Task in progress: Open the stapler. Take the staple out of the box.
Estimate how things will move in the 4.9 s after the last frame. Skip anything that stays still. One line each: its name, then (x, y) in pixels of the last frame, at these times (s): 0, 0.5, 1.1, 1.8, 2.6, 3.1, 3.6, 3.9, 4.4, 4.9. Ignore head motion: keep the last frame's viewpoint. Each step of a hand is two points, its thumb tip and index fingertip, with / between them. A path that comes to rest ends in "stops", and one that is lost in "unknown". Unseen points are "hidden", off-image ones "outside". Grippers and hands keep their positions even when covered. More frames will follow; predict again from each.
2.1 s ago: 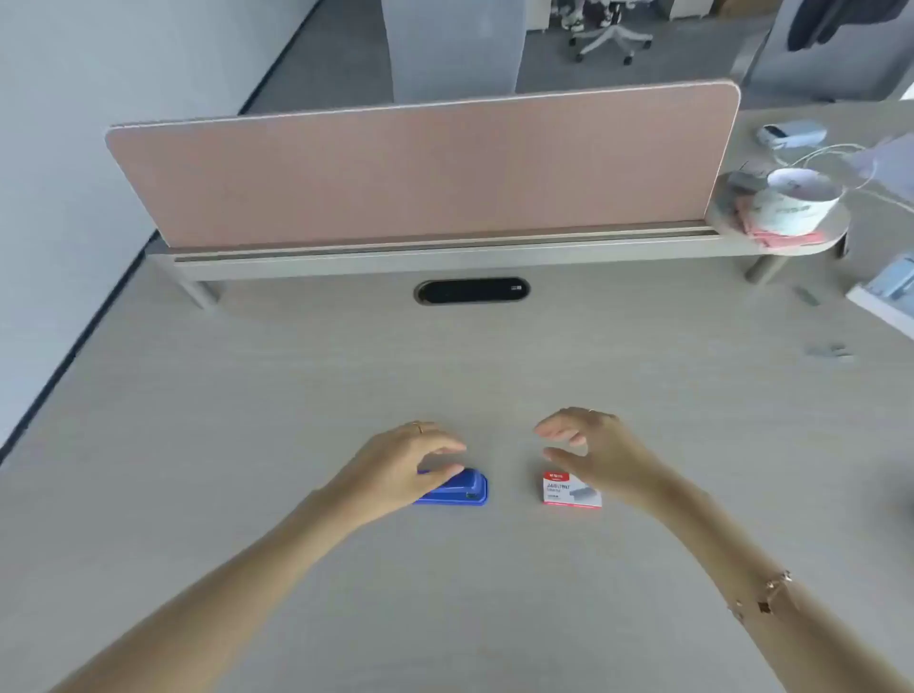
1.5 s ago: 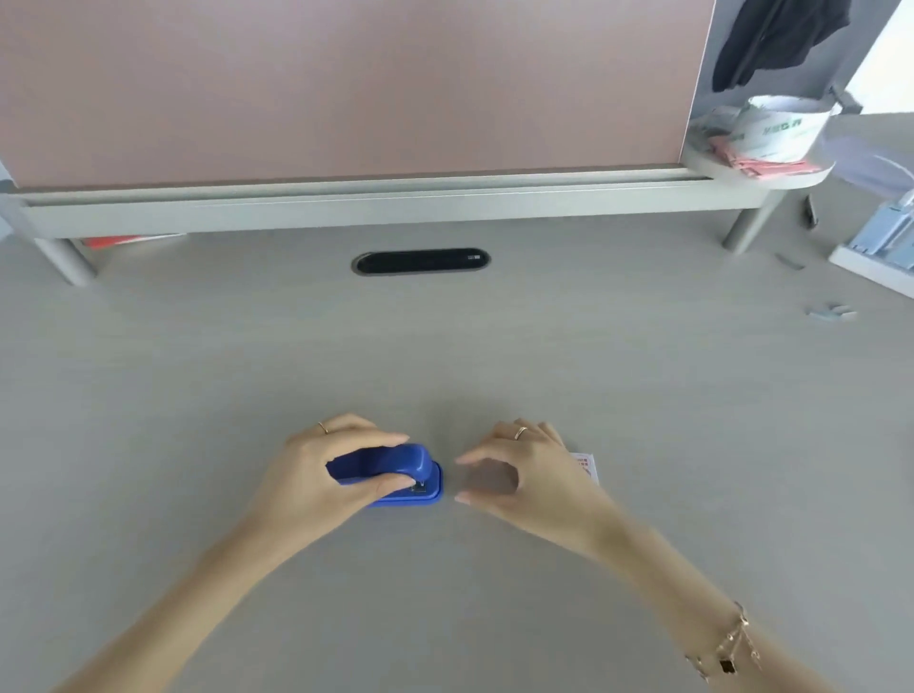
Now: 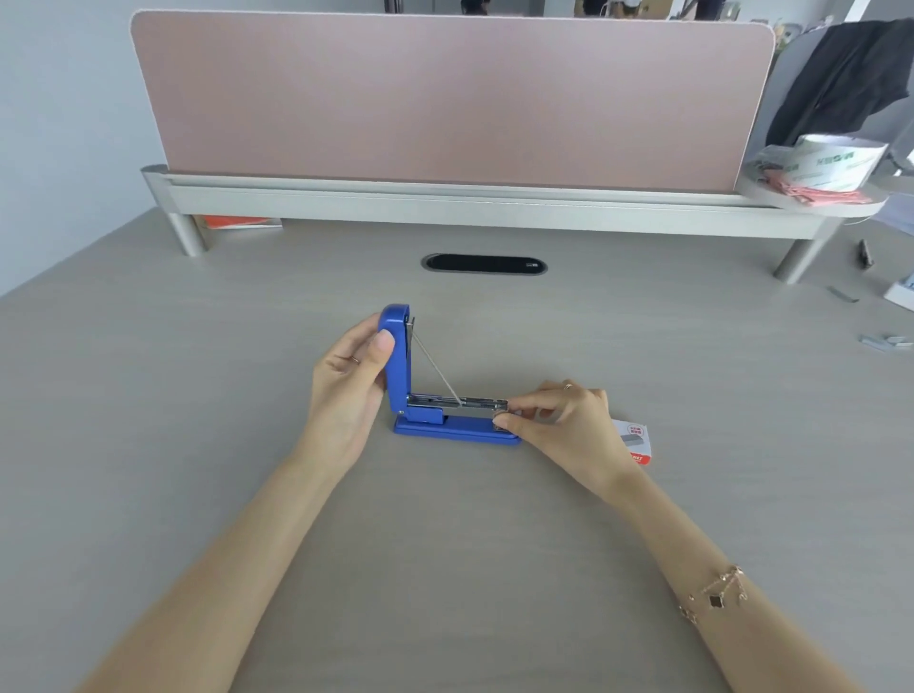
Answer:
red and white staple box: (631, 443) (631, 443) (631, 443) (633, 424) (650, 424) (653, 424) (659, 426) (660, 425) (664, 427) (671, 431)
left hand: (398, 336)/(398, 313) (334, 410)/(334, 386) (436, 368)/(435, 335) (613, 430)/(603, 400) (616, 439)/(606, 401) (597, 435)/(584, 402) (591, 420)/(580, 411) (588, 422)/(577, 419) (583, 425)/(580, 404) (574, 410)/(599, 403)
right hand: (494, 413)/(504, 419) (503, 409)/(507, 410) (582, 412)/(583, 379) (646, 448)/(654, 396) (645, 444)/(645, 408) (655, 442)/(654, 407) (656, 445)/(656, 402) (657, 442)/(653, 401) (653, 447)/(653, 405) (646, 424)/(637, 400)

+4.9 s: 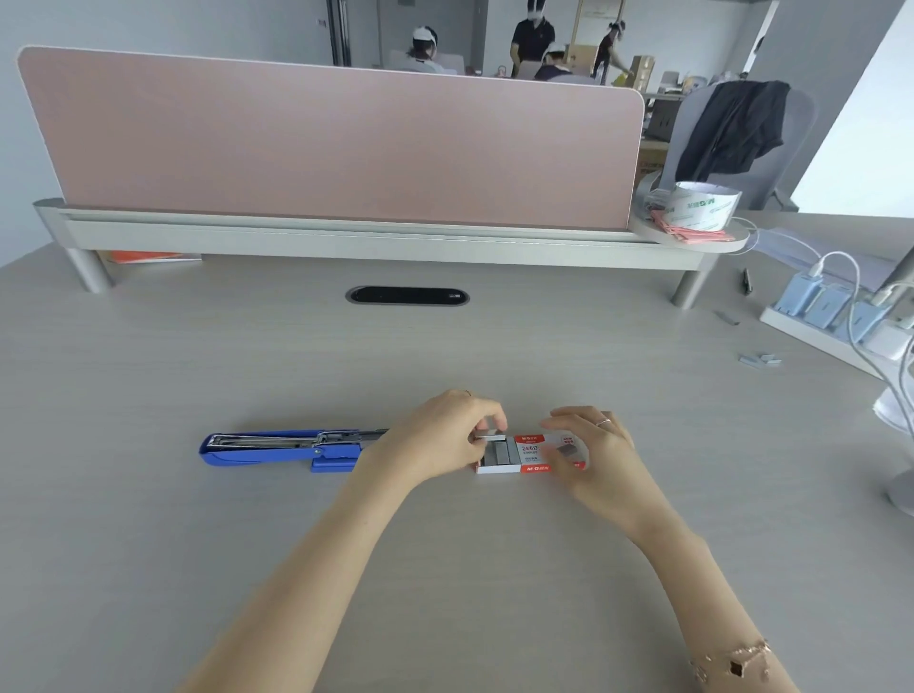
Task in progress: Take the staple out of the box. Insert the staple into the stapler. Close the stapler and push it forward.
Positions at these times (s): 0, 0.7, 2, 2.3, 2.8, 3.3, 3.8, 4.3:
blue stapler: (314, 450) (314, 450) (314, 450) (314, 450) (314, 450) (316, 458) (359, 452) (364, 448)
silver strip of staples: (490, 437) (443, 432) (405, 433) (405, 435) (397, 437) (397, 437) hidden hidden
left hand: (479, 439)/(503, 431) (427, 434)/(441, 411) (391, 438)/(402, 429) (390, 441)/(400, 430) (330, 463)/(341, 431) (245, 441)/(253, 404) (395, 441)/(404, 409) (366, 449)/(380, 419)
right hand: (546, 449)/(538, 426) (456, 441)/(459, 426) (413, 435)/(412, 425) (412, 438)/(413, 427) (414, 443)/(417, 427) (410, 459)/(415, 438) (414, 463)/(422, 442) (414, 435)/(416, 411)

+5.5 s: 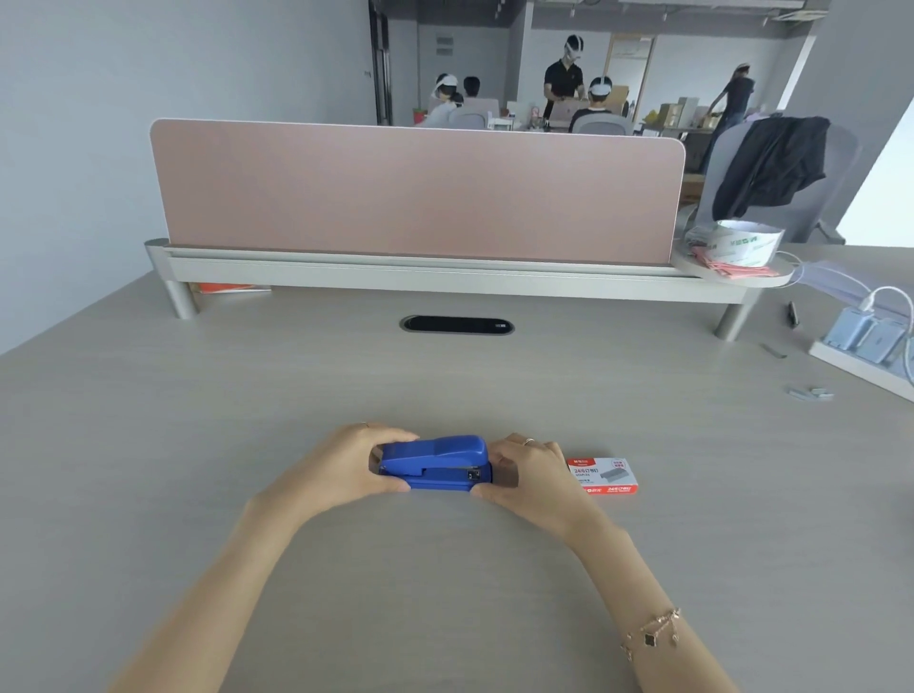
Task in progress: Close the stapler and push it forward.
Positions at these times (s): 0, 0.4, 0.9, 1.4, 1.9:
blue stapler: (434, 463) (435, 462) (441, 434) (458, 331) (458, 322)
left hand: (405, 489)/(421, 445) (405, 492)/(418, 459) (418, 457)/(428, 434) (445, 348)/(451, 337) (446, 338)/(448, 327)
right hand: (475, 481)/(476, 462) (475, 475)/(481, 467) (481, 453)/(491, 451) (490, 354)/(491, 354) (488, 346)/(485, 342)

